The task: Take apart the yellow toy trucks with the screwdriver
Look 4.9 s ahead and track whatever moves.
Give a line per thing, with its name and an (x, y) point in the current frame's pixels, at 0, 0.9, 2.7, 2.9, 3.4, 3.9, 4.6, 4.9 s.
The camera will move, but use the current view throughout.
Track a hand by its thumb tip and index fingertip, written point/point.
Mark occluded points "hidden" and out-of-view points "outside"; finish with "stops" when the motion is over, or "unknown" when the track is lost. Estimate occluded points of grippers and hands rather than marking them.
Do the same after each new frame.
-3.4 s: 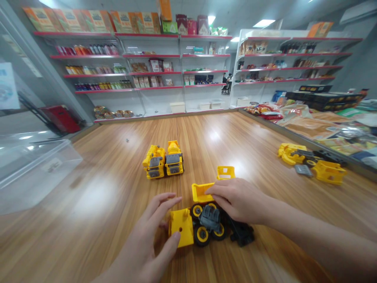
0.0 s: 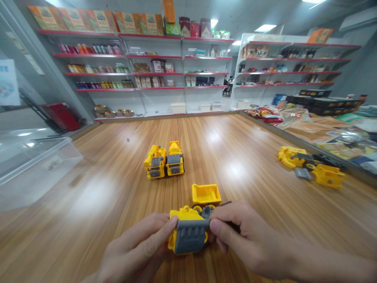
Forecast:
yellow truck cab: (188, 234) (190, 230) (193, 240) (192, 239) (191, 242) stops
gray cab roof: (191, 236) (191, 228) (196, 235) (195, 233) (193, 237) (193, 237) stops
left hand: (167, 241)/(178, 220) (175, 245)/(186, 217) (183, 259)/(185, 217) (179, 258)/(181, 213) (175, 263)/(177, 221) stops
right hand: (210, 225)/(226, 251) (214, 222)/(230, 245) (218, 226)/(223, 241) (218, 228)/(217, 230) (216, 228)/(214, 230) (216, 227)/(216, 232) (219, 228)/(219, 239) (217, 229)/(216, 234)

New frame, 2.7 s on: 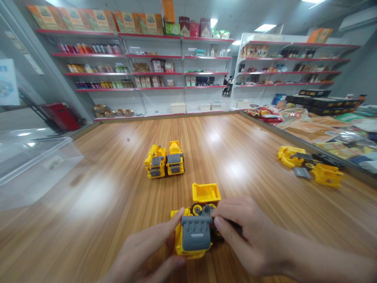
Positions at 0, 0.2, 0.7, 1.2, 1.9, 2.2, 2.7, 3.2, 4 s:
black screwdriver: (231, 224) (229, 222) (228, 223) (228, 221) (230, 225) (229, 223) (229, 224) (228, 223) (226, 188)
gray cab roof: (196, 233) (195, 231) (194, 235) (194, 235) (194, 238) (193, 238) (193, 238) (193, 239) (188, 223)
small gray screw: hidden hidden hidden hidden (210, 221) (210, 223) (210, 222) (209, 222) (214, 188)
left hand: (183, 257)/(185, 215) (180, 256)/(181, 211) (176, 261)/(178, 219) (177, 260)/(180, 220) (179, 260)/(178, 221) (177, 261)/(178, 221) (176, 261)/(177, 221) (178, 262)/(177, 224) (178, 247)/(176, 212)
right hand: (218, 225)/(223, 239) (218, 227)/(217, 229) (216, 226)/(214, 228) (216, 226)/(216, 230) (219, 226)/(220, 237) (217, 227)/(216, 232) (218, 227)/(213, 228) (212, 227)/(211, 225) (219, 188)/(213, 182)

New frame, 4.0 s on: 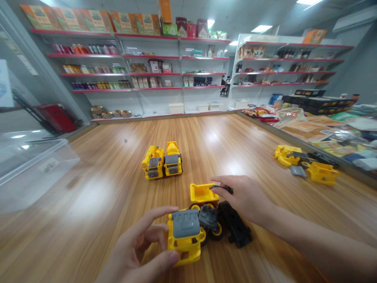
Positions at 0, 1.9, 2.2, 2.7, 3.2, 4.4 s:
black screwdriver: (224, 188) (232, 221) (235, 235) (237, 252) (240, 271) (222, 236)
yellow truck cab: (184, 239) (192, 260) (181, 259) (164, 204) (161, 199) (184, 222)
gray cab roof: (186, 223) hidden (213, 271) (205, 266) (201, 278) (203, 194)
small gray screw: (211, 188) (196, 195) (196, 195) (196, 195) (196, 195) hidden
left hand: (175, 248)/(173, 213) (174, 263)/(190, 236) (168, 254)/(183, 226) (154, 206)/(161, 199) (155, 206)/(159, 199) (167, 228)/(172, 210)
right hand: (216, 188)/(211, 182) (220, 254)/(209, 229) (223, 272)/(213, 245) (226, 282)/outside outside (207, 253)/(200, 232)

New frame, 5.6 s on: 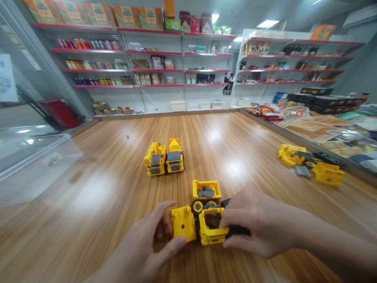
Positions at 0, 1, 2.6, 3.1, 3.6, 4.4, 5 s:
black screwdriver: (237, 230) (232, 232) (238, 173) (315, 180) (291, 185) (315, 205) (339, 225)
yellow truck cab: (213, 226) (212, 226) (209, 227) (209, 227) (209, 227) (225, 236) (320, 237)
gray cab roof: (206, 192) (206, 192) (206, 192) (206, 192) (206, 192) (216, 193) (296, 196)
yellow dump bed: (207, 189) (207, 189) (207, 189) (207, 189) (207, 189) (218, 189) (299, 192)
flat yellow plate with hole: (183, 225) (183, 225) (182, 222) (182, 222) (182, 222) (201, 224) (288, 214)
black truck chassis: (227, 204) (227, 204) (227, 204) (227, 204) (227, 204) (262, 223) outside
bunch of toy wheels and gray part: (204, 208) (204, 208) (204, 208) (204, 208) (204, 208) (224, 215) (314, 217)
left hand: (176, 236)/(175, 207) (179, 238)/(181, 211) (171, 237)/(167, 201) unknown
right hand: (229, 245)/(227, 236) (229, 244)/(225, 235) (243, 175)/(240, 175) (312, 182)/(317, 182) (285, 182)/(272, 176) (250, 222)/(222, 193) (346, 227)/(305, 200)

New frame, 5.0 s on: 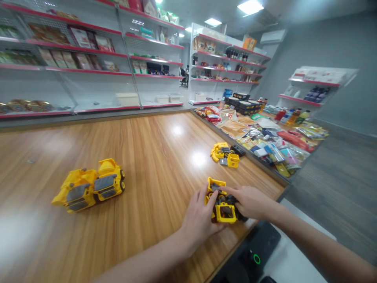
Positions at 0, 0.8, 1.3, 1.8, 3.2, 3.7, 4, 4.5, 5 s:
black screwdriver: (234, 201) hidden hidden hidden (154, 201) (154, 209) (154, 219) (154, 220) (156, 223)
yellow truck cab: (226, 213) (258, 182) (257, 183) (258, 183) (252, 183) stops
yellow dump bed: (217, 186) (260, 166) (260, 166) (261, 167) (252, 166) stops
flat yellow plate with hole: (210, 204) (234, 184) (244, 175) (246, 175) (240, 177) stops
black truck chassis: (238, 211) (271, 190) (271, 190) (272, 188) hidden hidden hidden hidden hidden
bunch of toy wheels and gray part: (224, 200) (243, 182) (252, 173) (253, 173) (246, 176) stops
yellow toy cement mixer truck: (109, 180) (109, 180) (109, 180) (109, 180) (120, 203) (124, 221) (125, 225) (127, 229) (131, 227)
left hand: (224, 225)/(218, 192) (257, 179)/(258, 171) (251, 171)/(251, 163) (253, 174)/(253, 166) (119, 222)/(119, 206) (119, 245)/(117, 229) (119, 252)/(118, 235) (120, 256)/(119, 236) (121, 258)/(122, 236)
right hand: (237, 201)/(221, 189) (265, 181)/(263, 175) (265, 178)/(264, 172) (267, 172)/(267, 168) (152, 205)/(149, 201) (151, 211)/(150, 214) (148, 221)/(146, 228) (148, 224)/(146, 229) (147, 226)/(144, 233)

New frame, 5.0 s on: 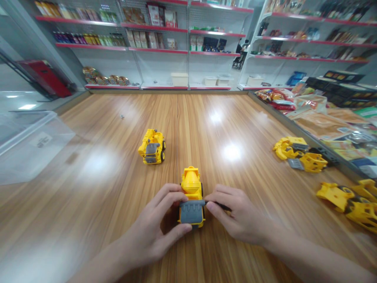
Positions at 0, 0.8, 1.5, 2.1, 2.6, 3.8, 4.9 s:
black screwdriver: (221, 206) (211, 202) (225, 208) stops
left hand: (185, 223)/(189, 204) (187, 223)/(191, 203) (188, 224)/(192, 204) (189, 223)/(193, 204) (190, 227)/(193, 206) (190, 226)/(194, 205) (191, 230)/(195, 208)
right hand: (211, 204)/(207, 210) (213, 206)/(211, 211) (212, 205)/(221, 220) (215, 205)/(216, 214) (216, 208)/(217, 218) (214, 209)/(213, 214) (214, 209)/(211, 212)

